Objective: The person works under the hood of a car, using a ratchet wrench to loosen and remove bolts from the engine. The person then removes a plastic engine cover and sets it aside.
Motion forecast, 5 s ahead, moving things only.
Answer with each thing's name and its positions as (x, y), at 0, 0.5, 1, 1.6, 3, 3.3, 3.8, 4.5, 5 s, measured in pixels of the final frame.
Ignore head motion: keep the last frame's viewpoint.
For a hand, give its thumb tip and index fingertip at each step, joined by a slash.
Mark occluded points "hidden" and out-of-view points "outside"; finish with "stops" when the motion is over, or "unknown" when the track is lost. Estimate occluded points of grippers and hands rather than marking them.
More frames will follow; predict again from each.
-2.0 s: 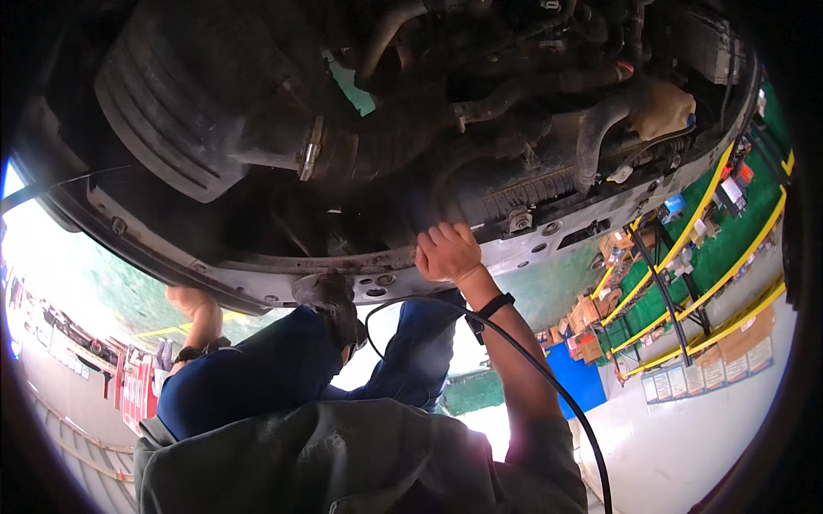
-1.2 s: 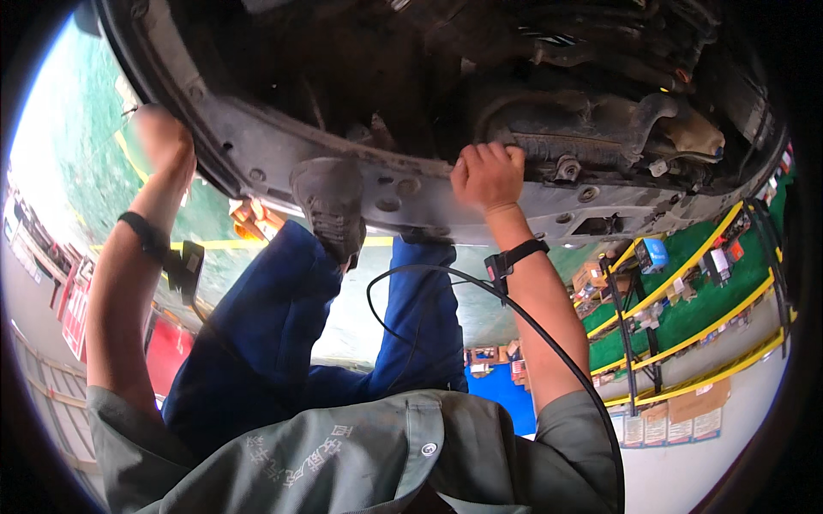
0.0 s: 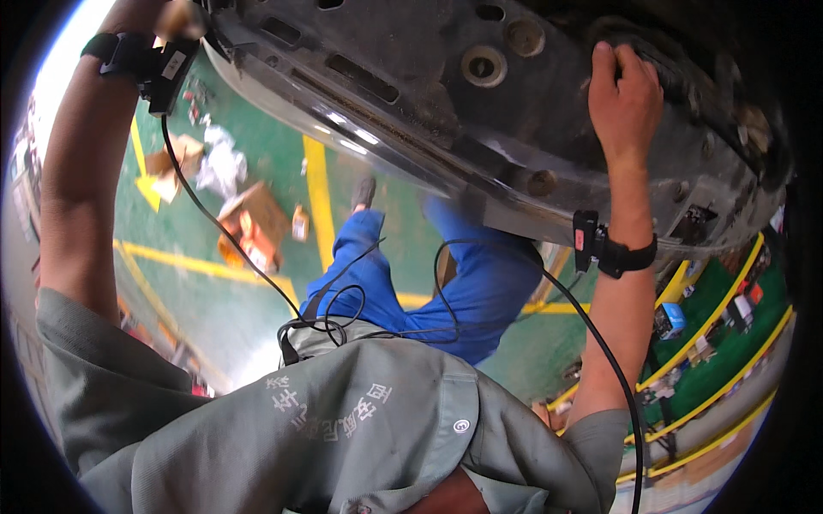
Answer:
thin red stick: hidden (171, 31) (256, 255) (276, 229) (249, 219) (230, 202) (220, 187) (207, 146) (198, 142)
right hand: (598, 50)/(606, 67) (589, 360)/(611, 335) (465, 324)/(464, 329) (424, 195)/(427, 188) (236, 32)/(241, 31) (225, 27)/(232, 24) (185, 36)/(193, 34) (174, 68)/(178, 63) (212, 78)/(216, 76)

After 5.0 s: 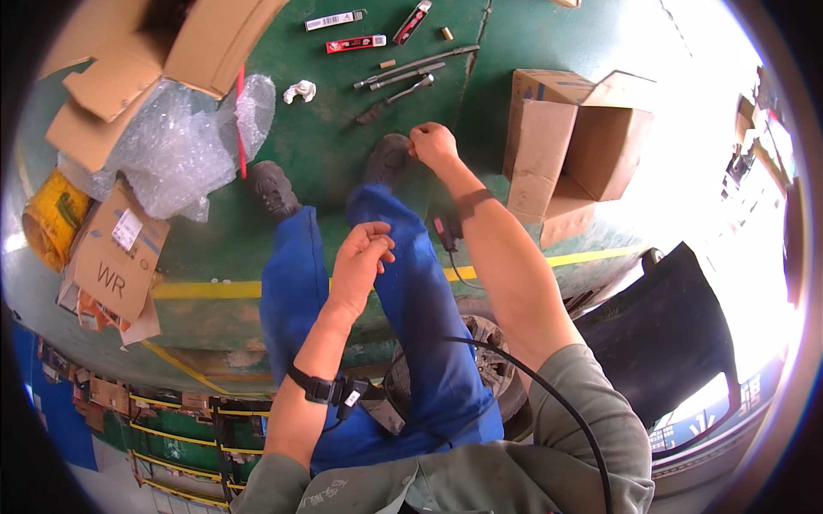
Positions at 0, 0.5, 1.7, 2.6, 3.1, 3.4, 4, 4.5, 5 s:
ratchet wrench with dark grip: (396, 98) (398, 99) (431, 108) outside outside outside outside outside outside
long metal socket extension bar: (404, 71) (404, 71) (426, 83) outside outside outside outside outside outside
left hand: (381, 241)/(388, 230) (373, 209)/(381, 202) (342, 202)/(347, 193) outside outside outside outside outside outside
right hand: (412, 133)/(411, 137) (385, 99)/(389, 104) (419, 115)/(418, 130) outside outside outside outside outside outside

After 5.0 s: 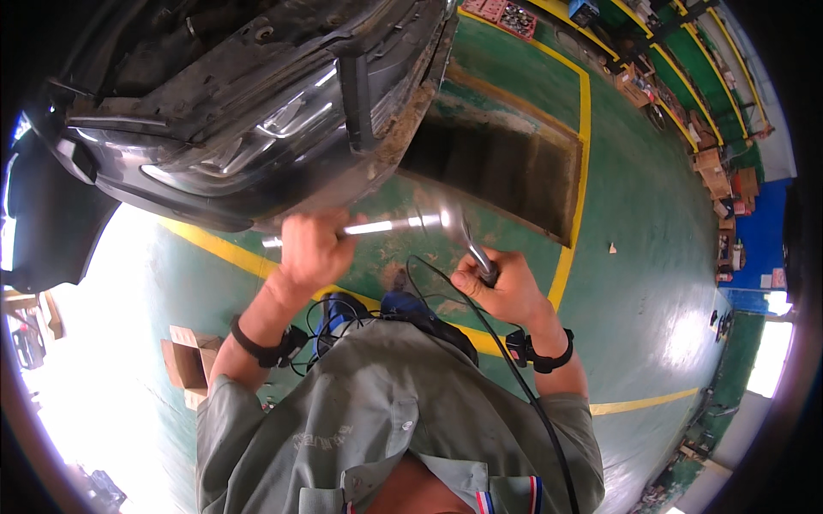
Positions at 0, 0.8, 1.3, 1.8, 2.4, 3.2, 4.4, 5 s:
ratchet wrench with dark grip: (471, 244) (467, 96) (477, 41) (461, 5) (537, 24) (610, 38) (657, 54) outside
long metal socket extension bar: (354, 230) (370, 129) (401, 85) (360, 26) (440, 64) outside outside outside
left hand: (355, 229)/(342, 236) (379, 138)/(371, 144) (408, 91)/(401, 103) (360, 20)/(350, 36) (453, 66)/(441, 65) (222, 98)/(201, 90) (197, 67)/(184, 74) (201, 69)/(185, 79)
right hand: (456, 275)/(469, 272) (471, 93)/(464, 95) (480, 50)/(476, 40) (467, 30)/(480, 48) (511, 32)/(518, 28) outside/(612, 9) (663, 2)/(663, 12) outside

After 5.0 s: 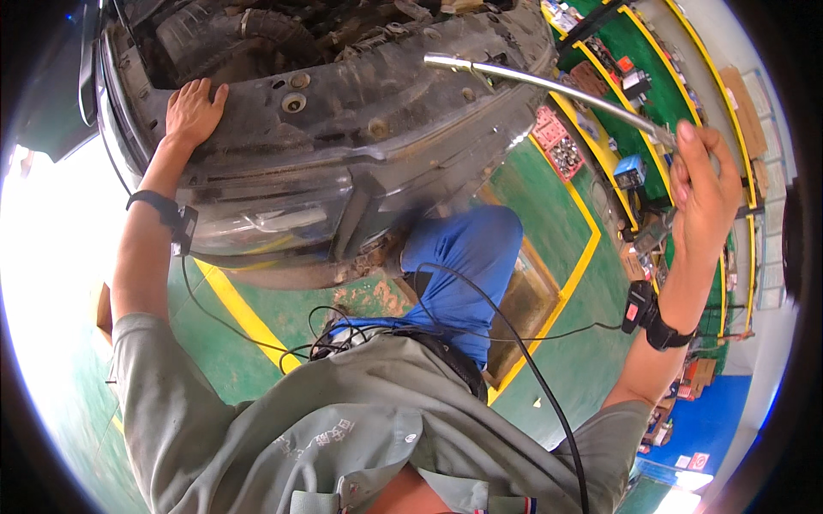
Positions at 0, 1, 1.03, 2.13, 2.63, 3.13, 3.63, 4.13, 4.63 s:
ratchet wrench with dark grip: (669, 212) outside outside hidden hidden outside (365, 14) (344, 2) outside
long metal socket extension bar: (550, 85) outside outside hidden hidden hidden hidden hidden hidden
left hand: (224, 87)/(207, 84) (218, 148)/(202, 129) (218, 150)/(201, 130) (229, 161)/(209, 140) (235, 167)/(213, 146) (239, 167)/(216, 146) (241, 167)/(218, 146) (242, 170)/(219, 149) (238, 159)/(217, 140)
right hand: (682, 126)/(679, 135) outside outside outside outside (338, 4)/outside (346, 9)/(347, 8) (343, 5)/outside outside

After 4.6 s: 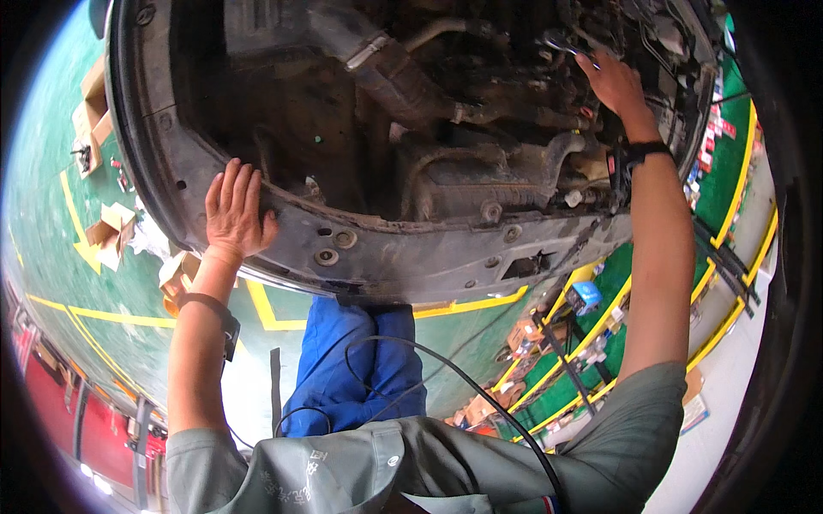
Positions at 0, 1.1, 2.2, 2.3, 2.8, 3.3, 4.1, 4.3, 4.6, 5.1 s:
ratchet wrench with dark grip: (575, 53) (562, 70) (560, 71) (557, 65) (546, 72) (540, 69) (544, 72) (562, 47) (562, 63) (554, 65)
left hand: (266, 213)/(254, 168) (263, 210)/(254, 168) (257, 217)/(246, 174) (256, 218)/(245, 176) (243, 230)/(241, 184) (482, 64)/(485, 42) (524, 48)/(541, 37) (534, 49)/(535, 34) (534, 47)/(536, 36) (526, 46)/(534, 36)
right hand: (582, 62)/(599, 51) (552, 69)/(568, 89) (552, 84)/(558, 101) (552, 82)/(557, 100) (547, 95)/(544, 94) (544, 100)/(548, 75) (553, 95)/(550, 72) (578, 59)/(581, 52) (565, 84)/(584, 100) (558, 80)/(571, 91)

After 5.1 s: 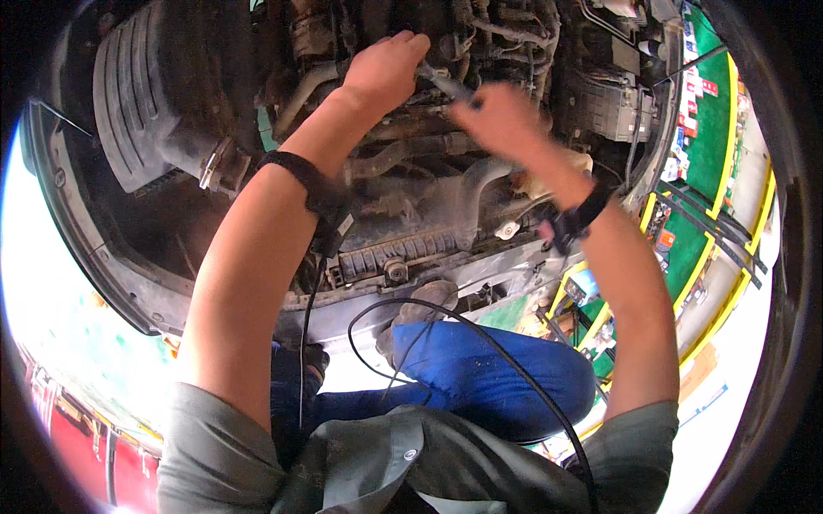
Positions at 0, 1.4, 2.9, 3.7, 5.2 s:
ratchet wrench with dark grip: (449, 84) (463, 72) (456, 95) (467, 50) (466, 76)
right hand: (453, 103)/(479, 108) (483, 96)/(512, 101) (474, 121)/(484, 137) (496, 73)/(513, 46) (499, 97)/(503, 88)

